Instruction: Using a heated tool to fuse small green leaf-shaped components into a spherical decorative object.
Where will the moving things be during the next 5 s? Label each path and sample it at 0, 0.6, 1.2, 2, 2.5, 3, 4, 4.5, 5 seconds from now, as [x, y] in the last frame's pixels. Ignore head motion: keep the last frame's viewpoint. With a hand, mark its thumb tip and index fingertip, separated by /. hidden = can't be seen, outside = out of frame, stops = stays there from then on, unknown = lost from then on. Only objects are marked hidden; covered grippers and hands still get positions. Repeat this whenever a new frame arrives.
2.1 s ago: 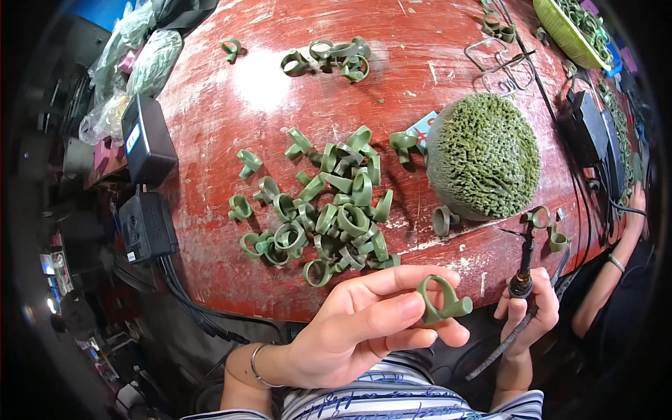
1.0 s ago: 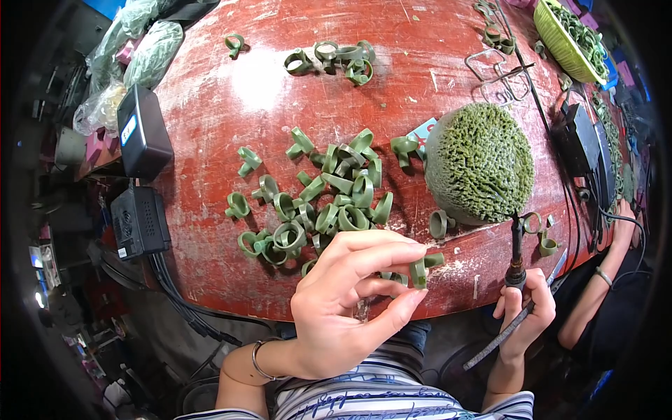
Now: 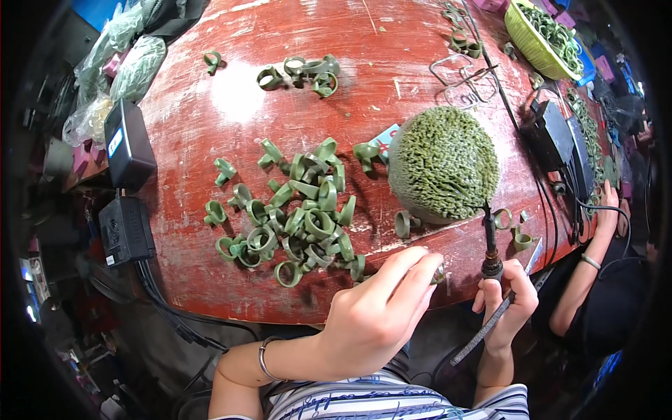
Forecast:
soldering iron: [491, 255] [497, 245] [501, 242] [510, 237] [514, 240] [516, 233] [517, 295] [475, 310] [478, 311]
thin metal knife with wrapped handle: [496, 317] [506, 303] [504, 301] [503, 303] [537, 305] [564, 304] [550, 356] [530, 354] [530, 356]
green wax ring with stem: [437, 274] [432, 261] stops
green wax ring with stem: [270, 78] [270, 78] [296, 138] [352, 264] [351, 274] [357, 302] [382, 297] [371, 298] [376, 298]
left hand: [423, 286]/[435, 256] [335, 235]/[352, 193] [311, 113]/[308, 103] [320, 287]/[333, 283] [336, 305]/[352, 294] [344, 326]/[361, 318] [386, 311]/[384, 278] [372, 304]/[376, 278] [377, 306]/[383, 277]
right hand: [482, 277]/[488, 274] [489, 270]/[491, 269] [500, 266]/[490, 267] [505, 258]/[492, 258] [525, 267]/[539, 237] [551, 295]/[545, 243] [540, 324]/[543, 302] [508, 337]/[497, 318] [508, 337]/[499, 319]

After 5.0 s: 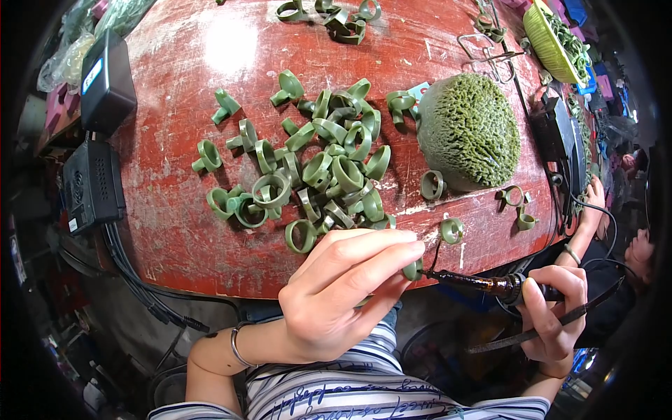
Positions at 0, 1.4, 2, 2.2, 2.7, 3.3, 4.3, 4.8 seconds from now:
soldering iron: [491, 285] [517, 245] [513, 225] [510, 219] [469, 279] [447, 280] [471, 282] [484, 283]
thin metal knife with wrapped handle: [543, 329] [529, 309] [508, 290] [511, 281] [484, 313] [478, 309] [483, 314] [481, 334]
green wax ring with stem: [413, 267] [375, 270] [383, 275] [382, 273] [380, 267] [382, 265] [379, 263] [393, 274]
left hand: [393, 277]/[415, 243] [361, 279]/[373, 255] [372, 283]/[379, 256] [370, 283]/[378, 255] [369, 275]/[379, 245] [366, 276]/[378, 244] [365, 275]/[370, 241] [384, 290]/[384, 250]
right hand: [515, 313]/[520, 290] [521, 271]/[535, 244] [506, 248]/[509, 242] [504, 239]/[507, 237] [456, 298]/[468, 274] [433, 305]/[453, 276] [454, 300]/[456, 278] [445, 313]/[452, 280]

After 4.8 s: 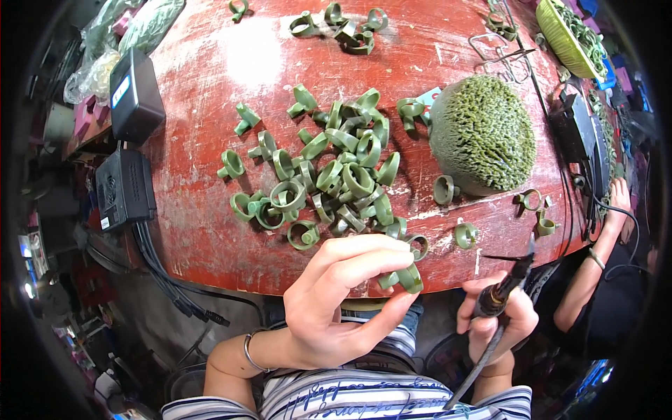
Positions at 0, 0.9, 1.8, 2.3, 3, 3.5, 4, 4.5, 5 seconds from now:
soldering iron: [500, 292] [509, 285] [505, 256] [461, 285] [460, 284] [471, 286] [527, 244] [523, 228] [505, 258]
thin metal knife with wrapped handle: [492, 344] [498, 332] [507, 312] [480, 322] [481, 322] [487, 319] [513, 312] [512, 302] [501, 317]
green wax ring with stem: [405, 277] [436, 305] [399, 253] [397, 252] [397, 252] [395, 249] [397, 256] [404, 258] [386, 266]
left hand: [397, 294]/[395, 253] [426, 307]/[443, 274] [396, 270]/[392, 228] [392, 269]/[384, 229] [396, 270]/[384, 229] [393, 266]/[381, 225] [399, 277]/[382, 232] [393, 276]/[399, 252] [376, 290]/[376, 258]
right hand: [457, 320]/[469, 287] [444, 313]/[444, 293] [484, 276]/[492, 269] [432, 312]/[461, 283] [432, 311]/[462, 284] [443, 311]/[463, 287] [521, 262]/[504, 256] [518, 246]/[514, 252] [489, 275]/[490, 265]

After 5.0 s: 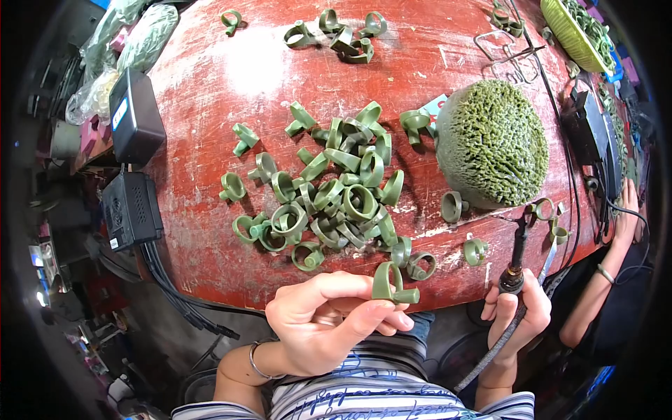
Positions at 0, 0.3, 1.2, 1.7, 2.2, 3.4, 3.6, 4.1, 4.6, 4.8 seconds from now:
soldering iron: [514, 269] [510, 271] [454, 296] [458, 296] [461, 295] [491, 278] [499, 274] [501, 264] [505, 255] [505, 257]
thin metal knife with wrapped handle: [509, 330] [511, 329] [488, 332] [489, 333] [490, 332] [505, 327] [513, 322] [515, 316] [516, 309] [516, 309]
green wax ring with stem: [390, 286] [394, 283] [395, 284] [394, 282] [397, 283] [371, 262] [372, 273] stops
green wax ring with stem: [298, 36] [298, 36] [298, 36] [298, 36] [298, 36] [298, 36] [298, 36] [298, 36] [323, 59] [342, 100]
left hand: [379, 309]/[379, 277] [387, 309]/[384, 282] [388, 309]/[386, 284] [387, 309]/[384, 284] [386, 308]/[380, 279] [347, 279]/[362, 269] [315, 290]/[329, 284] [266, 24]/outside [334, 83]/[329, 57] [355, 127]/[358, 78]
right hand: [498, 288]/[500, 276] [500, 292]/[498, 286] [435, 327]/[466, 294] [437, 327]/[468, 295] [440, 326]/[468, 297] [483, 299]/[480, 289] [488, 296]/[484, 287] [509, 295]/[485, 280] [509, 283]/[486, 274] [508, 279]/[487, 280]

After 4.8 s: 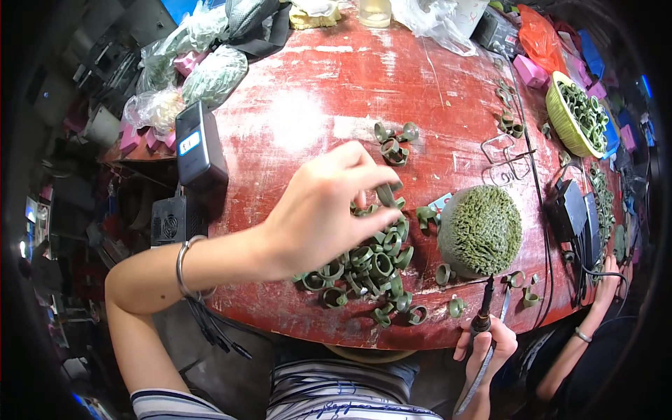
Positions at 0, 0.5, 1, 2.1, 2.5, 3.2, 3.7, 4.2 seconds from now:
soldering iron: [483, 313] [489, 314] [493, 315] [501, 315] [502, 312] [491, 314] [488, 320] hidden
thin metal knife with wrapped handle: [489, 353] [487, 360] [487, 365] [486, 370] [489, 366] [487, 359] [485, 363] hidden
green wax ring with stem: hidden hidden [344, 293] [350, 314] stops
green wax ring with stem: [386, 195] [380, 261] hidden hidden hidden hidden hidden hidden
clump of dark green wax rings: [395, 152] [395, 152] [395, 152] [395, 152] [395, 152] [400, 166] [413, 223] [407, 196]
left hand: [388, 211]/[396, 179] [375, 302]/[391, 259] [344, 307]/[366, 272] [318, 323]/[321, 297] [279, 282]/[294, 267] [406, 159]/[390, 160] [393, 237]/[415, 219] [388, 256]/[396, 245]
right hand: [483, 328]/[467, 332] [488, 330]/[469, 327] [491, 337]/[472, 327] [498, 335]/[479, 322] [498, 335]/[478, 323] [490, 334]/[470, 324] [486, 337]/[468, 328] unknown

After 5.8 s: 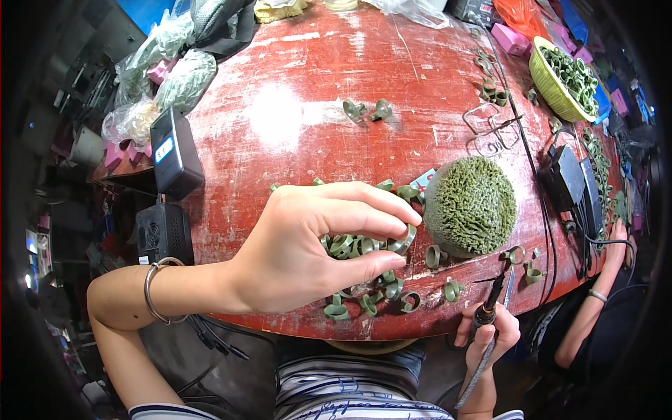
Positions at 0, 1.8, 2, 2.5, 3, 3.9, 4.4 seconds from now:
soldering iron: [488, 307] [488, 306] [485, 306] [486, 308] [492, 306] [500, 286] [500, 281]
thin metal knife with wrapped handle: [488, 350] [487, 350] [485, 349] [487, 351] [486, 357] [503, 340] [502, 335]
green wax ring with stem: [355, 110] hidden hidden [414, 238] [351, 246] hidden hidden
grey-green wax ring with stem: [381, 110] [381, 110] [385, 110] [410, 241] [362, 248] hidden hidden
left hand: [386, 266]/[405, 237] [389, 166]/[386, 124] [383, 116]/[368, 97] [383, 249]/[425, 207] [329, 262]/[356, 222] [444, 305]/[452, 267] [443, 300]/[453, 269]
right hand: [485, 327]/[468, 312] [485, 328]/[468, 312] [484, 328]/[465, 311] [482, 332]/[467, 312] [488, 327]/[472, 313] [485, 311]/[499, 300] [484, 307]/[499, 297]

